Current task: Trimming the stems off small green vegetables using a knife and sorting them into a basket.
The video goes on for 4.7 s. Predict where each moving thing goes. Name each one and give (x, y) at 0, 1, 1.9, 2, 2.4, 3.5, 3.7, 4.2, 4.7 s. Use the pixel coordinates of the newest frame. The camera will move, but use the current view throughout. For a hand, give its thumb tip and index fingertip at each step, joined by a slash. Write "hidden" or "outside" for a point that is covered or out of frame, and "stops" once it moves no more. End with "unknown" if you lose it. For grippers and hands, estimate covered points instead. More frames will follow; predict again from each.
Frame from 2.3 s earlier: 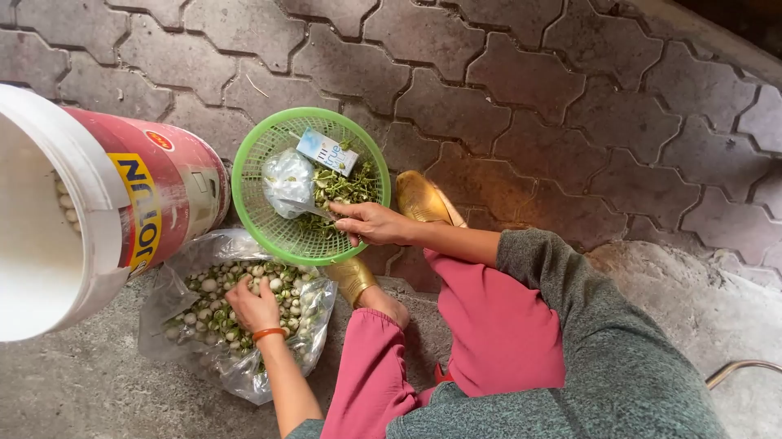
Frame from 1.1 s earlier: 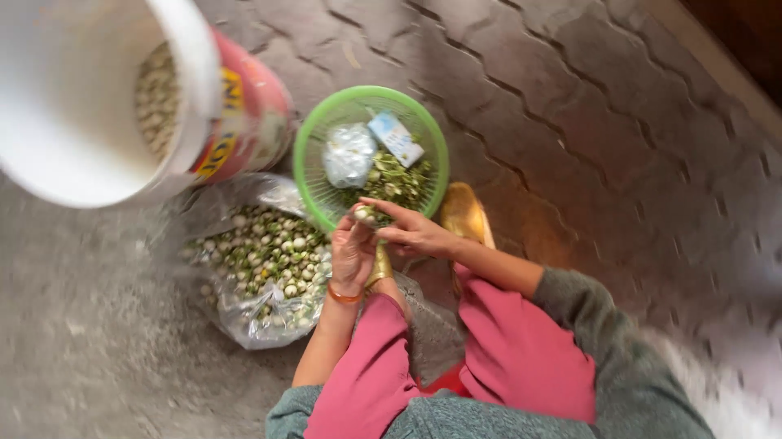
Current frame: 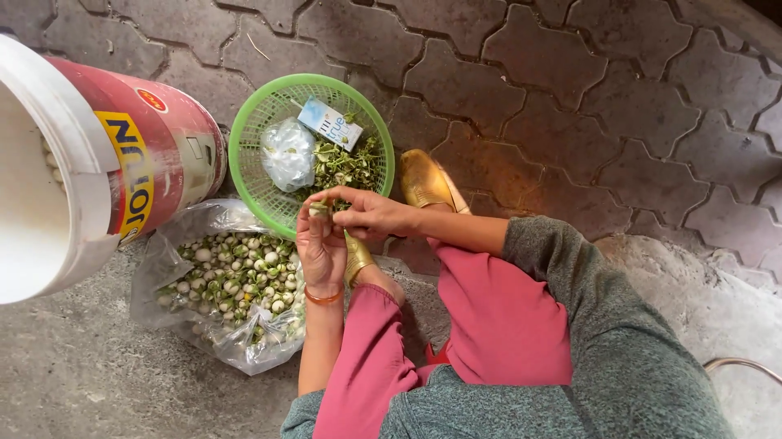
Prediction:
small knife: (340, 210) (333, 200) hidden hidden hidden (330, 223) (310, 232) (312, 243) (308, 229)
small round white eggplant: (318, 210) (322, 217) (305, 220) (311, 215) (317, 231) hidden hidden hidden hidden
small round white eggplant: hidden hidden hidden hidden hidden (275, 240) (317, 230) (321, 235) (326, 230)
left hand: (313, 221)/(312, 202) (312, 225)/(319, 202) (298, 224)/(297, 205) (306, 221)/(303, 202) (309, 236)/(310, 212) (277, 240)/(263, 231) (320, 237)/(312, 224) (319, 244)/(319, 227) (325, 237)/(324, 218)
right hand: (333, 213)/(311, 199) (342, 201)/(326, 199) (316, 227)/(286, 202) (337, 219)/(312, 206) (340, 235)/(314, 216) (339, 226)/(320, 211) (336, 238)/(313, 215) (341, 242)/(313, 220) (338, 228)/(327, 218)

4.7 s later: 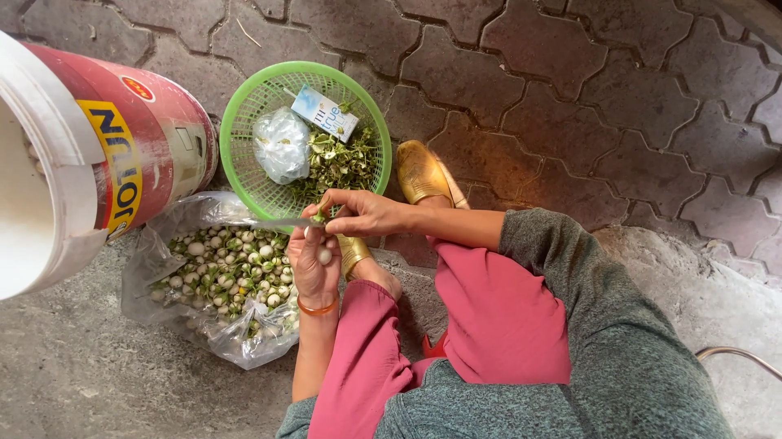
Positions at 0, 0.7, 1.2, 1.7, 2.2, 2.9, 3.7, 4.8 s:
small knife: (296, 222) (314, 217) (304, 213) (314, 193) (314, 196) (296, 226) (294, 226) (317, 220)
small round white eggplant: (315, 223) (308, 216) (309, 207) (245, 239) hidden hidden hidden hidden
left hand: (314, 230)/(313, 211) (300, 223)/(304, 210) (304, 217)/(300, 200) (227, 252)/(232, 251) (252, 246)/(244, 239) (301, 231)/(297, 217) (313, 233)/(316, 223) (321, 226)/(307, 218)
right hand: (327, 221)/(315, 211) (320, 215)/(293, 206) (332, 226)/(305, 203) (335, 202)/(313, 185) (333, 209)/(314, 189) (322, 233)/(298, 205) (329, 226)/(323, 221) (328, 220)/(297, 206)

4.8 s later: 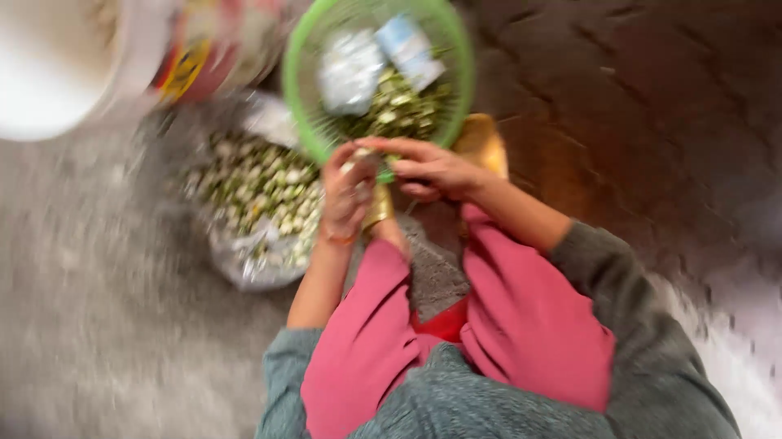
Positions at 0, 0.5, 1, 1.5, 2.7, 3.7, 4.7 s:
small knife: (381, 161) (408, 180) (435, 199) (461, 218) (396, 144) (345, 167) (362, 153)
small round white eggplant: (364, 159) (350, 142) (356, 148) hidden hidden hidden hidden
small round white eggplant: hidden hidden hidden hidden hidden (341, 153) (362, 159)
left hand: (370, 170)/(358, 156) (348, 146)/(344, 132) (351, 148)/(355, 133) outside (285, 201)/(286, 193) (338, 165)/(336, 145) (349, 158)/(359, 142)
right hand: (394, 165)/(365, 139) (401, 151)/(390, 114) (418, 148)/(408, 119) (417, 179)/(405, 142) (412, 176)/(397, 142) (374, 179)/(359, 156) (384, 164)/(358, 140)

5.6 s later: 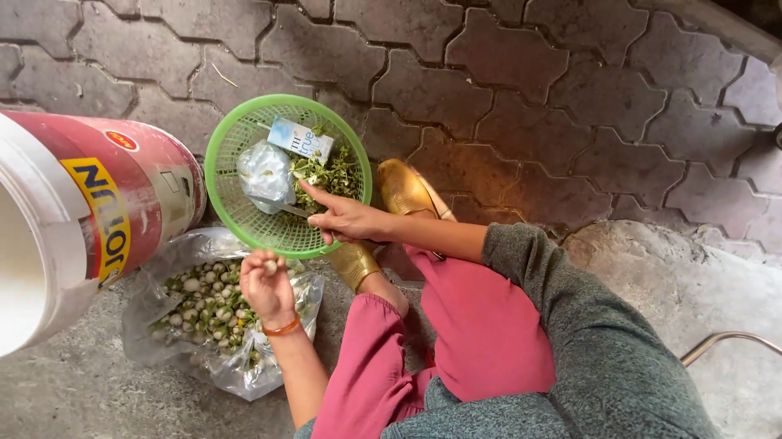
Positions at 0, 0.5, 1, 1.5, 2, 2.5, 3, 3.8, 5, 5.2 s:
small knife: (305, 215) (287, 198) (291, 226) (292, 248) (273, 253) (302, 228) (304, 232) (306, 238) (306, 207) (295, 197)
small round white eggplant: (269, 267) hidden hidden hidden hidden hidden (288, 245) (284, 248) hidden hidden
small round white eggplant: hidden hidden (268, 241) (289, 242) (297, 245) (281, 233) (294, 226) (293, 235) hidden hidden
left hand: (270, 266)/(262, 261) (271, 283)/(260, 276) (270, 244)/(255, 230) (291, 250)/(280, 239) (297, 254)/(292, 241) (280, 241)/(277, 226) (301, 233)/(287, 223) (295, 240)/(282, 230) (257, 284)/(247, 280) (261, 283)/(249, 279)
right hand: (311, 217)/(297, 184) (312, 211)/(297, 196) (303, 231)/(283, 212) (304, 255)/(276, 230) (303, 253)/(286, 241) (300, 237)/(278, 223) (306, 240)/(279, 216) (314, 242)/(288, 221) (313, 213)/(299, 194) (314, 213)/(299, 190)

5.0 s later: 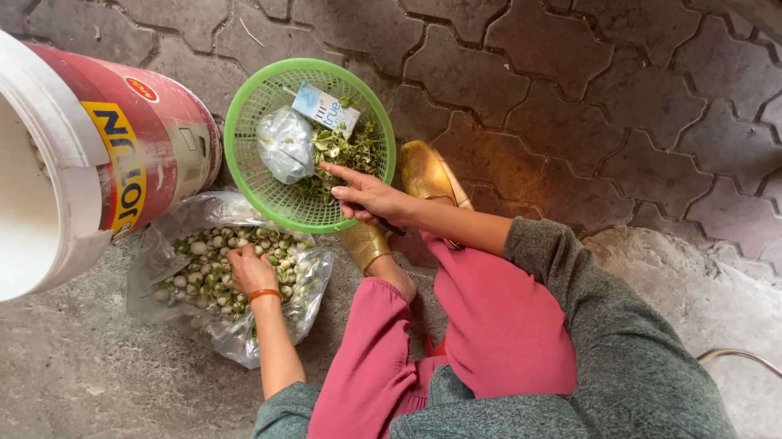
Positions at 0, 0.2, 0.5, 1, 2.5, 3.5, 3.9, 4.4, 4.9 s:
small knife: (328, 182) (317, 171) (317, 180) (301, 214) (356, 224) (306, 242) (310, 214) (333, 210) hidden
small round white eggplant: hidden hidden (247, 246) (317, 200) hidden hidden hidden hidden hidden
small round white eggplant: hidden hidden hidden hidden hidden (304, 232) (328, 230) (305, 212) (301, 208)
left hand: (262, 255)/(253, 250) (267, 255)/(255, 249) (252, 248)/(239, 239) (320, 210)/(310, 195) (200, 257)/(196, 249) (316, 242)/(300, 225) (332, 233)/(320, 216) (308, 218)/(299, 204) (292, 216)/(291, 189)
right hand: (334, 189)/(321, 168) (335, 188)/(321, 164) (332, 191)/(314, 173) (324, 225)/(294, 189) (317, 206)/(307, 176) (325, 245)/(299, 225) (333, 220)/(316, 213) (332, 219)/(304, 199) (333, 189)/(318, 170)

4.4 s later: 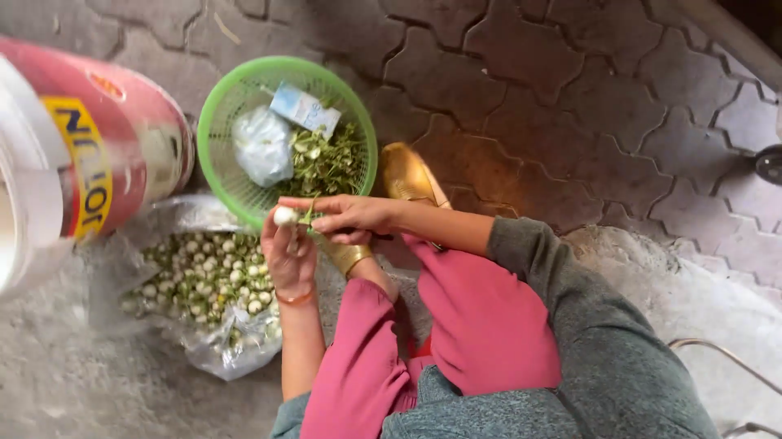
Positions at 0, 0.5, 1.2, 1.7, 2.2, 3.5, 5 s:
small knife: (315, 216) hidden hidden (316, 189) (316, 189) (290, 228) hidden
small round white eggplant: hidden hidden hidden hidden hidden (292, 215) (263, 235)
left hand: (287, 223)/(278, 209) (271, 221)/(270, 193) (159, 265)/(172, 256) (223, 259)/(216, 251) (223, 284)/(219, 277) (291, 228)/(285, 209) (258, 230)/(245, 219)
right hand: (314, 225)/(285, 205) (314, 194)/(299, 174) (322, 187)/(316, 171) (334, 199)/(316, 184) (338, 201)/(322, 186) (311, 231)/(286, 208) (319, 198)/(299, 180)

